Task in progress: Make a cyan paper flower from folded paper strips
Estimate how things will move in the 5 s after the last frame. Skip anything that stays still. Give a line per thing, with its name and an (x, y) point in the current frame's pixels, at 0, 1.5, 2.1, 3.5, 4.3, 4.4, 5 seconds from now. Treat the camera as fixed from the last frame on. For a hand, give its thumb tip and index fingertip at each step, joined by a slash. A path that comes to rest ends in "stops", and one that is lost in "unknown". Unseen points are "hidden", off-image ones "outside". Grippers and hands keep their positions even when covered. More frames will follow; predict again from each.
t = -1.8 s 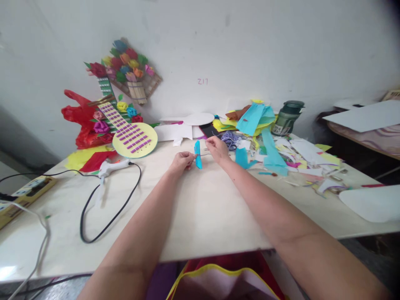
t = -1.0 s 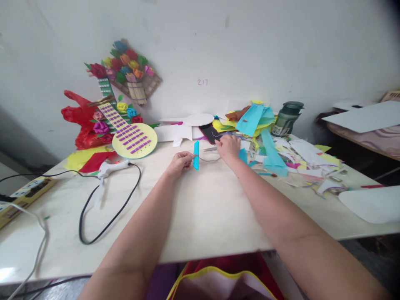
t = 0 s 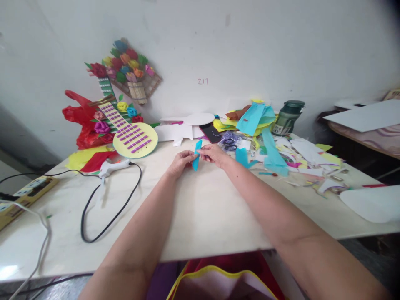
left hand: (197, 157)/(195, 158) (195, 155)/(193, 149) (193, 154)/(191, 150) (196, 157)/(195, 154) (197, 156)/(198, 155) stops

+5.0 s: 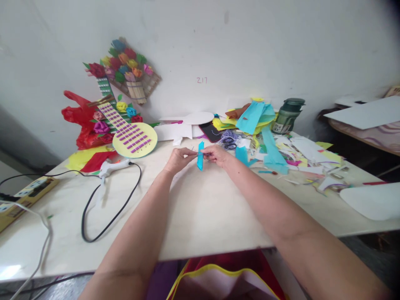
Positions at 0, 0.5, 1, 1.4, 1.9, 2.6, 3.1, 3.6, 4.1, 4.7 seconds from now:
left hand: (198, 156)/(198, 155) (198, 156)/(198, 155) (197, 156)/(199, 155) (197, 156)/(198, 155) (196, 155)/(196, 155) (195, 159)/(195, 160) (193, 157)/(193, 160) (195, 159)/(194, 159) (195, 157)/(192, 159) (193, 154)/(191, 158)

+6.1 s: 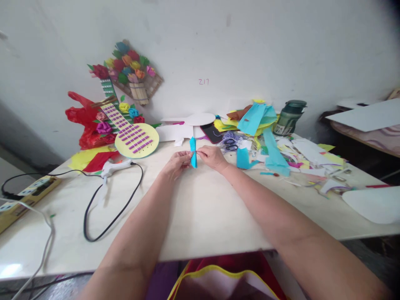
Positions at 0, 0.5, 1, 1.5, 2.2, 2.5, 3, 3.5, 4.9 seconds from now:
left hand: (194, 155)/(192, 158) (196, 155)/(194, 157) (198, 157)/(196, 158) (196, 159)/(196, 161) (193, 153)/(192, 155) (193, 153)/(192, 156) (187, 148)/(185, 155) (192, 147)/(194, 156) (197, 161)/(191, 164)
right hand: (199, 153)/(195, 153) (199, 152)/(199, 155) (197, 150)/(204, 157) (198, 151)/(205, 156) (197, 150)/(203, 156) (198, 149)/(208, 155) (197, 148)/(205, 154) (194, 152)/(204, 158) (200, 153)/(200, 158)

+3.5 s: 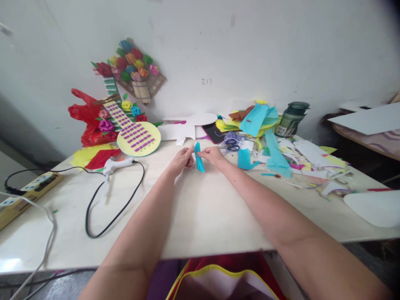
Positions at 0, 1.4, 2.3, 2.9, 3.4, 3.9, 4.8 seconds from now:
folded cyan paper strips: (199, 157) (197, 159) (201, 165) (199, 160) (197, 157) (196, 155) (196, 153)
left hand: (195, 146)/(196, 155) (199, 161)/(193, 164) (202, 168)/(197, 168) (200, 161)/(194, 164) (199, 158)/(193, 162) (197, 156)/(191, 160) (198, 154)/(193, 158)
right hand: (196, 152)/(205, 158) (203, 153)/(202, 158) (201, 153)/(203, 156) (200, 157)/(201, 159) (200, 156)/(196, 155) (200, 154)/(198, 155) (204, 154)/(201, 153)

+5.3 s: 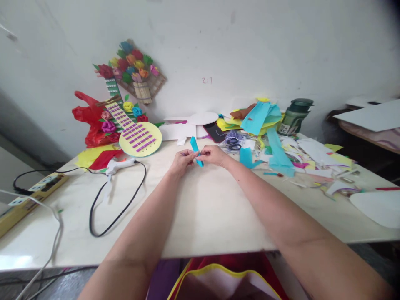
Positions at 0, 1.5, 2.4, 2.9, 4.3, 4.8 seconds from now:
left hand: (199, 153)/(194, 157) (196, 160)/(196, 164) (195, 160)/(194, 164) (195, 161)/(193, 166) (196, 153)/(193, 160) (199, 152)/(192, 161)

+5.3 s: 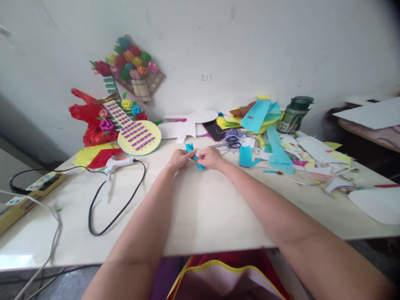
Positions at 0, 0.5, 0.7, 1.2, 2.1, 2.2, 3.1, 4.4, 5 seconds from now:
folded cyan paper strips: (194, 156) (194, 155) (194, 158) (196, 158) (194, 156) (194, 156) (197, 157) (196, 163) (196, 165)
right hand: (198, 161)/(200, 162) (198, 160)/(199, 162) (197, 158)/(200, 161) (201, 155)/(201, 157) (198, 156)/(202, 158) (197, 155)/(201, 158) (197, 156)/(202, 154) (197, 162)/(201, 158) (196, 163)/(201, 159)

